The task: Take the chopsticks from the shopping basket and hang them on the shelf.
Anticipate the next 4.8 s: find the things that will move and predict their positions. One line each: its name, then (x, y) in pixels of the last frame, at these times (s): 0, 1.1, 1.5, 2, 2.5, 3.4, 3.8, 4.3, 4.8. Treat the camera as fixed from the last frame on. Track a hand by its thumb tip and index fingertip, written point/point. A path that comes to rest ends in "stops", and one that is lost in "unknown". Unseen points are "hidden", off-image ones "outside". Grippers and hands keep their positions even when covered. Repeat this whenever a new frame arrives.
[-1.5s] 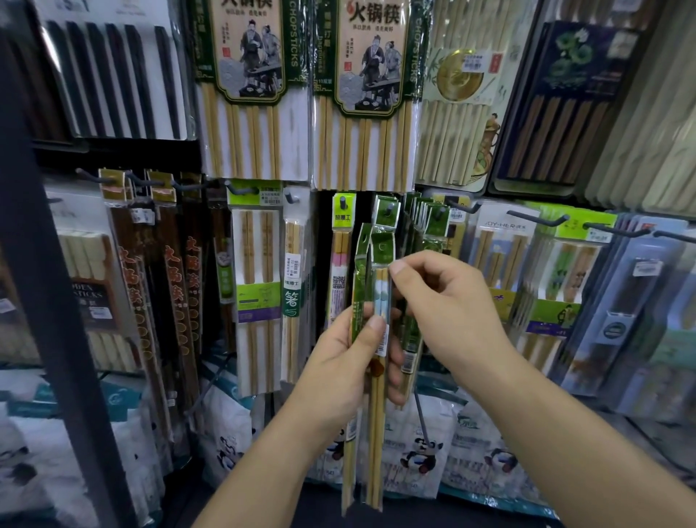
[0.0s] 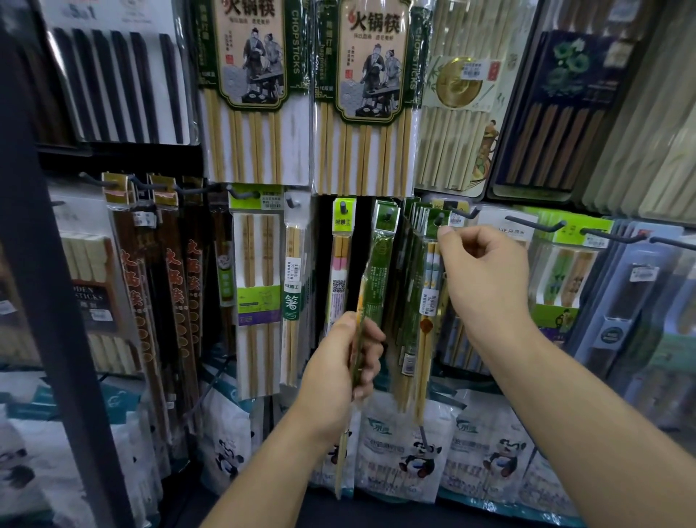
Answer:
orange-patterned chopstick pack: (353, 365) (407, 336) (403, 313) (402, 311) (399, 301) (402, 296) (402, 296) hidden hidden
left hand: (361, 312)/(381, 341) (427, 314)/(431, 310) (428, 301)/(408, 271) (432, 255)/(398, 248) (421, 248)/(399, 247) (406, 378)/(392, 356) outside outside outside
right hand: (448, 223)/(444, 253) (447, 221)/(456, 266) (442, 250)/(442, 278) (443, 266)/(429, 247) (426, 258)/(416, 246) (429, 379)/(423, 373) outside outside outside

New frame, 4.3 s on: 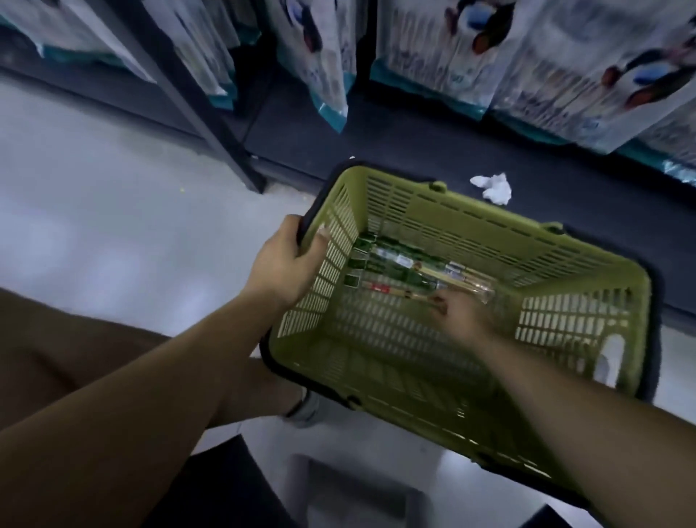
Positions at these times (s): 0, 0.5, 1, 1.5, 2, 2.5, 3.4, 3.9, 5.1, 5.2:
blue-banded chopstick pack: hidden hidden hidden hidden hidden hidden hidden hidden (427, 248) (454, 210)
green chopstick pack with barcode: hidden hidden hidden hidden hidden hidden hidden (321, 250) (352, 220) (376, 192)
red-banded chopstick pack: (402, 293) (405, 283) (406, 283) (413, 261) (327, 234) (316, 246) (335, 258) hidden hidden hidden
left hand: (325, 226)/(313, 235) (326, 225)/(310, 242) (325, 225)/(309, 242) (337, 229)/(317, 209) (314, 202)/(313, 206) (315, 192)/(312, 200) (364, 217)/(344, 215) (341, 209)/(338, 219) (387, 192)/(374, 179) (424, 166)/(408, 152)
right hand: (431, 311)/(430, 305) (417, 293)/(422, 288) (420, 289)/(421, 275) (403, 276)/(411, 282) (365, 260)/(363, 274) (411, 295)/(427, 266) (379, 269)/(393, 280) (380, 247)/(367, 250) (427, 247)/(432, 235) (453, 217)/(459, 204)

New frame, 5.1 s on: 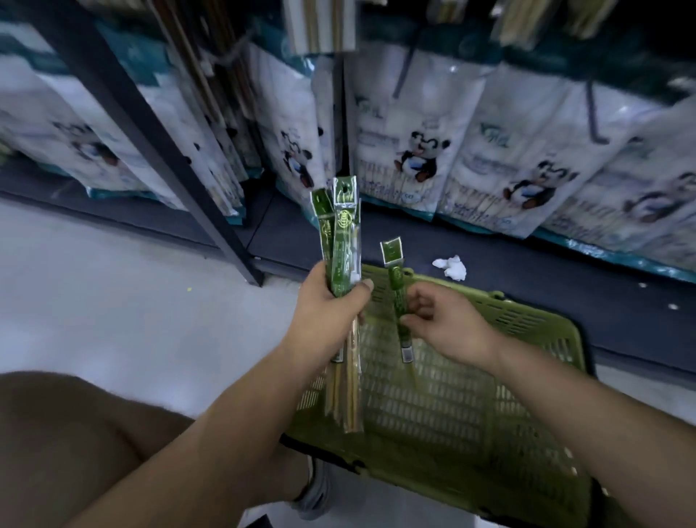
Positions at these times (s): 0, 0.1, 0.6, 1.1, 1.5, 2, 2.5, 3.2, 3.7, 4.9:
blue-banded chopstick pack: (402, 321) (415, 291) outside hidden hidden hidden hidden hidden hidden hidden
green chopstick pack with barcode: (345, 305) (360, 284) outside outside outside outside outside hidden hidden outside
left hand: (368, 283)/(358, 275) (389, 266)/(378, 259) outside unknown
right hand: (403, 320)/(404, 310) (415, 296)/(416, 288) unknown

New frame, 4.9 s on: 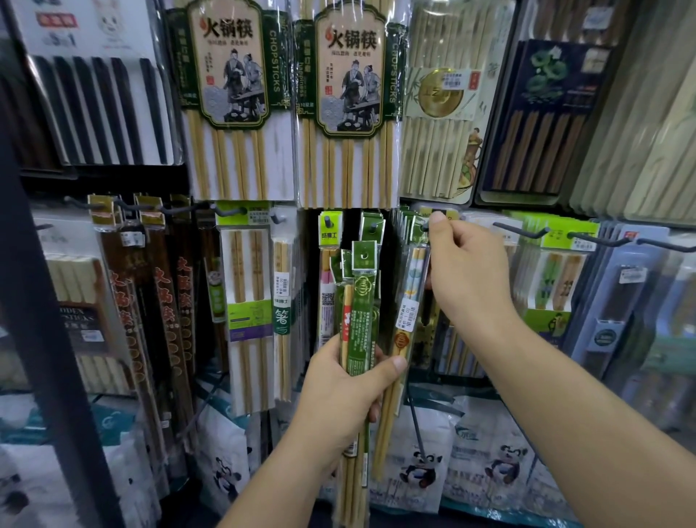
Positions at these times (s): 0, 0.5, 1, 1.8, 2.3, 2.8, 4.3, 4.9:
blue-banded chopstick pack: (401, 340) (406, 310) hidden hidden hidden hidden hidden hidden
green chopstick pack with barcode: (357, 376) (368, 374) (390, 356) (400, 356) (406, 328) hidden hidden hidden
blue-banded chopstick pack: hidden hidden hidden (367, 367) (376, 366) (408, 337) hidden hidden
green chopstick pack with barcode: hidden hidden hidden hidden hidden (356, 392) (401, 349) (410, 349)
red-banded chopstick pack: (345, 376) (352, 374) (365, 372) (339, 377) (341, 382) (341, 381) (344, 376) (347, 382)
left hand: (408, 363)/(385, 361) (363, 330)/(382, 360) (383, 326)/(397, 325) (367, 331)/(370, 336) (375, 341)/(371, 327) (369, 343)/(368, 344) (361, 336)/(370, 346) (364, 332)/(375, 354)
right hand: (440, 209)/(448, 259) (416, 252)/(419, 277) (419, 254)/(412, 282) (433, 232)/(427, 260) (415, 249)/(407, 281) (435, 222)/(432, 257) (432, 231)/(427, 263) (434, 231)/(435, 266)

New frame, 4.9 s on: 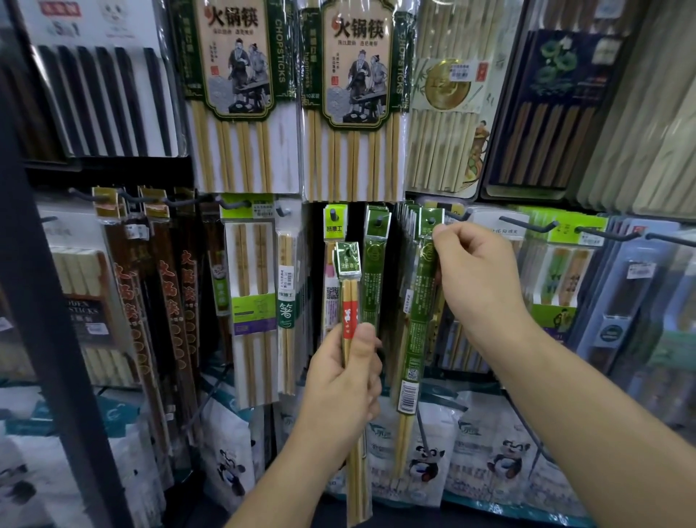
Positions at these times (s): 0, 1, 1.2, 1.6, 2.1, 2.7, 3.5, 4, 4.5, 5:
green chopstick pack with barcode: (415, 343) (410, 320) (410, 320) hidden hidden hidden hidden hidden hidden hidden
red-banded chopstick pack: (352, 376) (368, 370) (370, 370) (416, 339) (413, 338) (406, 318) (406, 318) hidden hidden hidden
green chopstick pack with barcode: hidden (352, 373) (357, 373) (358, 377) (354, 377) (371, 373) (417, 341) (412, 339) (363, 329) (357, 315)
green chopstick pack with barcode: hidden hidden hidden (344, 383) (353, 388) (349, 379) (358, 378) (352, 379) (332, 374) (317, 361)
left hand: (370, 325)/(380, 348) (377, 322)/(385, 353) (383, 324)/(392, 354) (366, 327)/(370, 370) (358, 331)/(380, 359) (375, 328)/(386, 355) (364, 332)/(376, 361) (362, 329)/(376, 360) (344, 321)/(375, 325) (321, 321)/(335, 349)
right hand: (440, 225)/(441, 259) (390, 271)/(383, 300) (390, 271)/(383, 298) (443, 227)/(433, 262) (435, 229)/(436, 269) (415, 267)/(411, 282) (438, 222)/(442, 260) (431, 226)/(433, 263) (389, 219)/(400, 264) (388, 236)/(388, 279)

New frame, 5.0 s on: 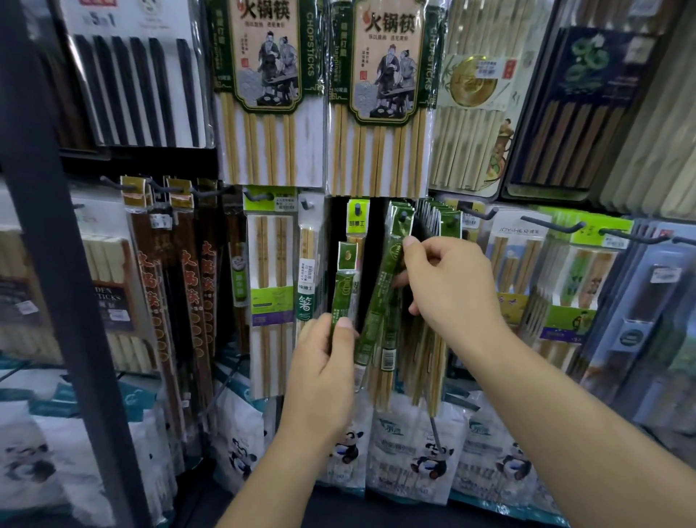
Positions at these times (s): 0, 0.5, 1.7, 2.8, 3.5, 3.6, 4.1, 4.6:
green chopstick pack with barcode: (377, 310) (392, 297) stops
green chopstick pack with barcode: (338, 354) (395, 379) (443, 311) (434, 301) (441, 305) stops
left hand: (343, 314)/(355, 343) (407, 331)/(427, 342) (444, 363)/(431, 328) (447, 257)/(411, 251) (379, 308)/(385, 310) (380, 297)/(377, 289) (390, 272)/(377, 263) (386, 307)/(373, 286)
right hand: (412, 232)/(410, 275) (403, 276)/(400, 306) (459, 274)/(459, 298) (448, 267)/(424, 261) (437, 324)/(423, 292) (413, 318)/(409, 277) (400, 274)/(370, 273) (403, 308)/(399, 289)

